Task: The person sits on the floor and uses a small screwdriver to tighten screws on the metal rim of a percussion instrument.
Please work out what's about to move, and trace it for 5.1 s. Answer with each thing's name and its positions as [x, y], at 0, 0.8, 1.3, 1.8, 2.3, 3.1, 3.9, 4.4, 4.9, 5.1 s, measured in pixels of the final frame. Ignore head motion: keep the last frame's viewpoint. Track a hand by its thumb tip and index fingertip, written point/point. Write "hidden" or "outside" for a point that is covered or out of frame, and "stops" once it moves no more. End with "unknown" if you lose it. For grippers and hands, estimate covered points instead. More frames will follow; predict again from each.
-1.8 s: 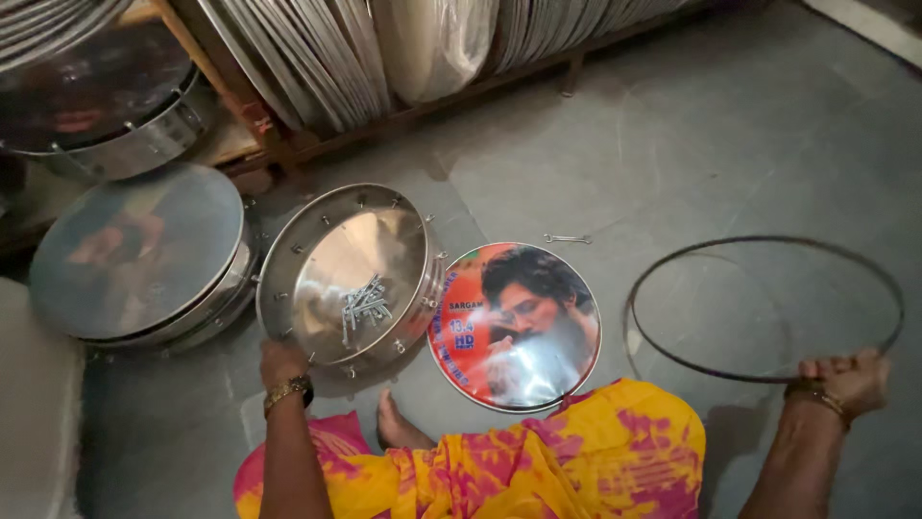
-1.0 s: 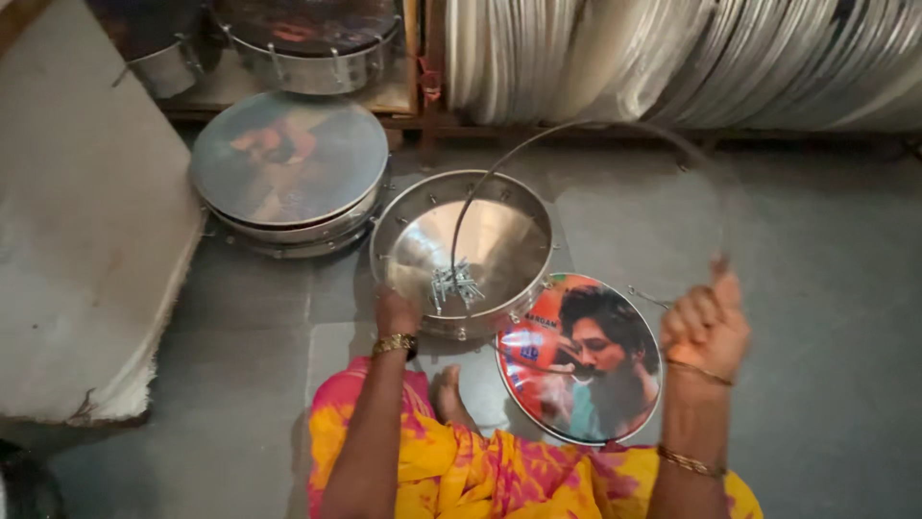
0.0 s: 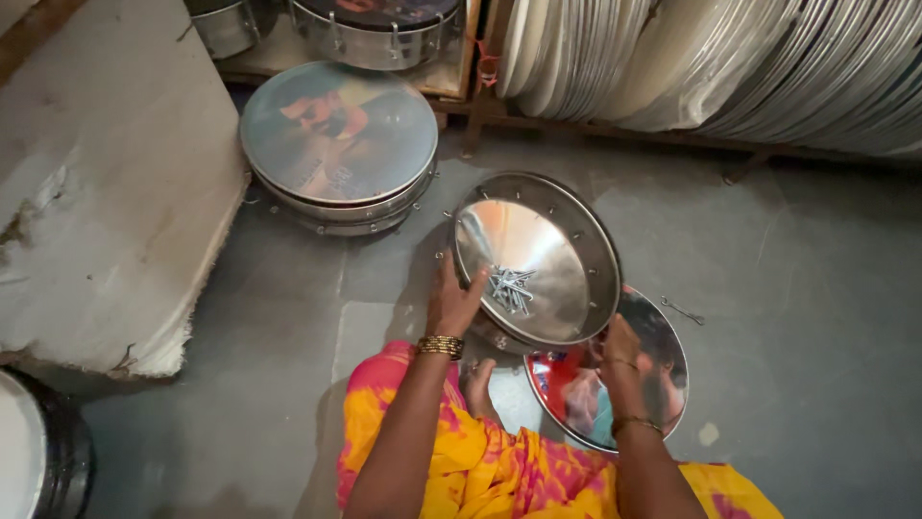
thin black metal hoop: [537, 259] [546, 265] [549, 270] [540, 245] [343, 339] [217, 483] [233, 428] stops
open steel drum shell with loose bolts: [536, 264] [543, 269] [542, 276] [525, 253] [316, 362] [217, 486] [240, 421] stops
left hand: [483, 275]/[445, 251] [469, 264]/[426, 283] [486, 275]/[482, 290] [415, 323]/[406, 301] outside/[224, 489] outside [231, 478]/[225, 472] unknown
right hand: [623, 314]/[607, 319] [603, 306]/[588, 314] [600, 312]/[585, 317] [619, 317]/[599, 313] [444, 400]/[448, 361] [318, 493]/[360, 420] [454, 279]/[452, 273] [496, 249]/[494, 231] [340, 340]/[334, 338] [358, 376]/[354, 353]

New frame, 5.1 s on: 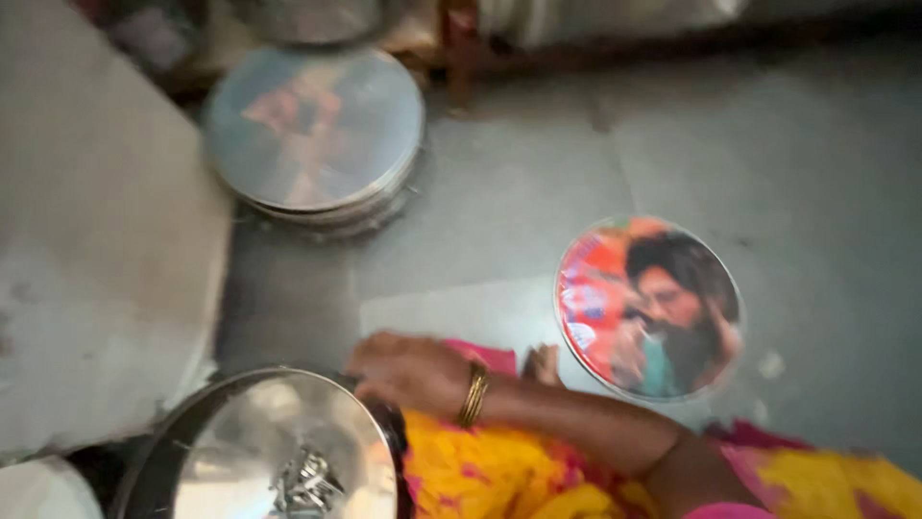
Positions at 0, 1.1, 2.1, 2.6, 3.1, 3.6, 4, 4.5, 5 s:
orange drumhead with bearded man portrait: [648, 308] [637, 311] [412, 336] [296, 476] [292, 499] [280, 401] stops
steel drum with dark blue printed head: [310, 17] [310, 17] [310, 17] [310, 17] [310, 17] [310, 17] [310, 17] outside outside
left hand: [309, 455]/[292, 445] [596, 300]/[555, 275] [219, 443]/[190, 421] outside [214, 429]/[183, 418] [368, 121]/[358, 124] [342, 40]/[364, 66] [356, 42]/outside outside
right hand: [368, 393]/[358, 369] [706, 308]/[729, 313] [562, 318]/[551, 297] [392, 462]/[377, 433] [511, 312]/[505, 294] [538, 334]/[541, 281] [549, 322]/[544, 270] [547, 289]/[545, 261] [549, 275]/[540, 256]

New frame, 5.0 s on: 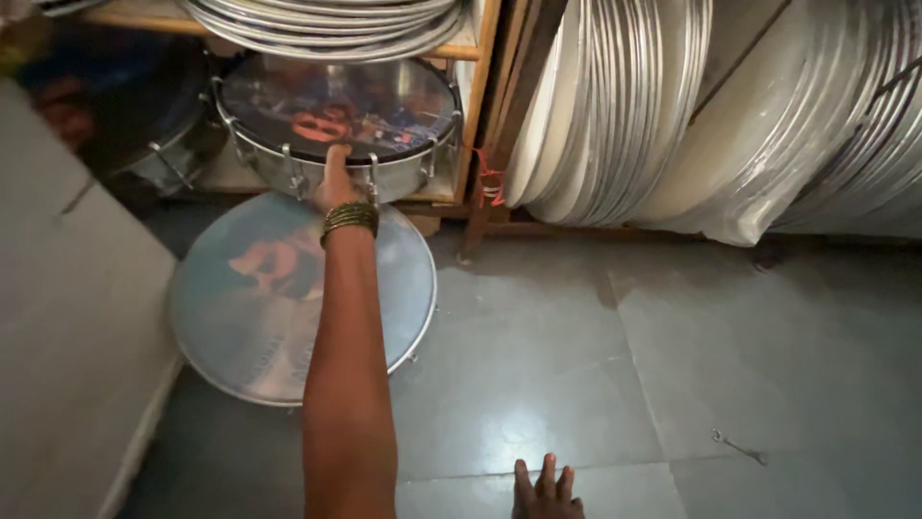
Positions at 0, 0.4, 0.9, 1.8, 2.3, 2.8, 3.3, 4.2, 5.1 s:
steel drum with dark blue printed head: [339, 123] [337, 142] [344, 282] outside outside outside outside outside outside
small steel wrench: [739, 447] [739, 447] [739, 447] [739, 447] [739, 447] [739, 447] [739, 447] [744, 464] [780, 479]
left hand: [346, 147]/[344, 156] [347, 158]/[358, 161] [379, 309]/[370, 329] outside outside outside outside [754, 452]/[770, 412] [768, 497]/[793, 444]
right hand: [525, 482]/[519, 454] [530, 491]/[526, 459] [524, 493]/[535, 468] outside outside [745, 503]/[807, 453] [762, 488]/[791, 439] [767, 493]/[765, 486] [727, 496]/[735, 511]

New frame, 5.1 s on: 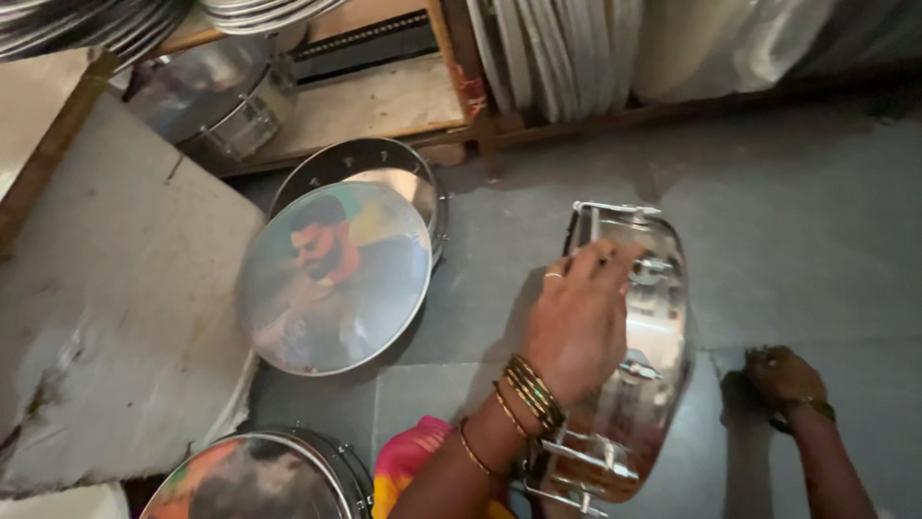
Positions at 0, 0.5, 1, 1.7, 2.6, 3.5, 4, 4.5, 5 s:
steel drum with dark blue printed head: [612, 353] [629, 354] [588, 378] [574, 377] [588, 387] [577, 382] [577, 393] [574, 380] [571, 378]
small steel wrench: [794, 325] [796, 325] [725, 370] [654, 352] outside [677, 388] [670, 488] [649, 381] [625, 385]
left hand: [617, 294]/[640, 245] [627, 286]/[658, 245] [601, 309]/[625, 269] [592, 310]/[614, 274] [610, 313]/[650, 287] [610, 327]/[656, 303] [576, 313]/[623, 288] [583, 325]/[621, 290] [584, 328]/[623, 293]
right hand: [751, 355]/[766, 370] [809, 295]/[800, 303] [750, 317]/[751, 296] [675, 292]/[684, 279] [675, 507]/outside [692, 346]/[692, 330] [685, 490]/[688, 487] [691, 304]/[687, 320] [669, 293]/[658, 313]

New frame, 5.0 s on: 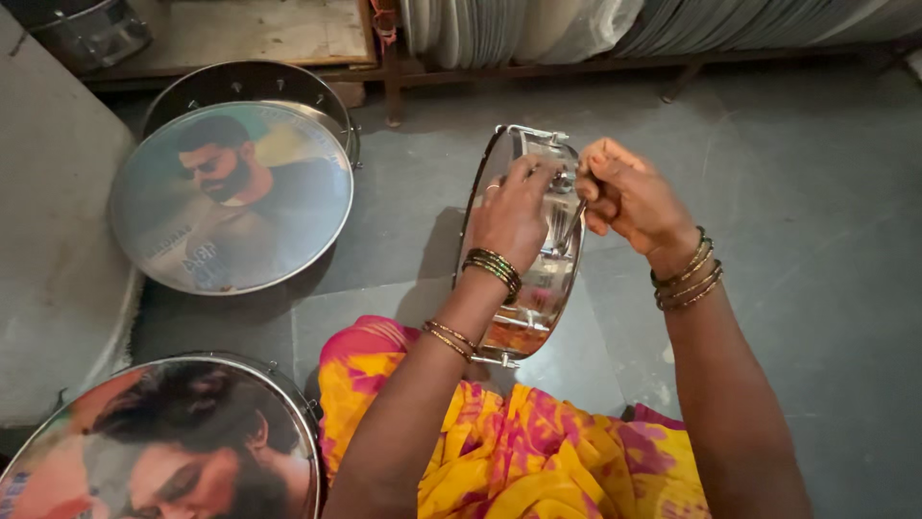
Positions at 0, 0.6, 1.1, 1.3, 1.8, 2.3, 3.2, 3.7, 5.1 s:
small steel wrench: [575, 216] [557, 281] [607, 208] [584, 217] [561, 285] [608, 214] [631, 251] [586, 219] hidden
right hand: [599, 152]/[589, 171] [541, 324]/[531, 322] [631, 158]/[622, 163] [597, 164]/[594, 175] [545, 329]/[535, 326] [627, 163]/[622, 171] [645, 253]/[653, 249] [587, 175]/[586, 177] [566, 262]/[569, 243]

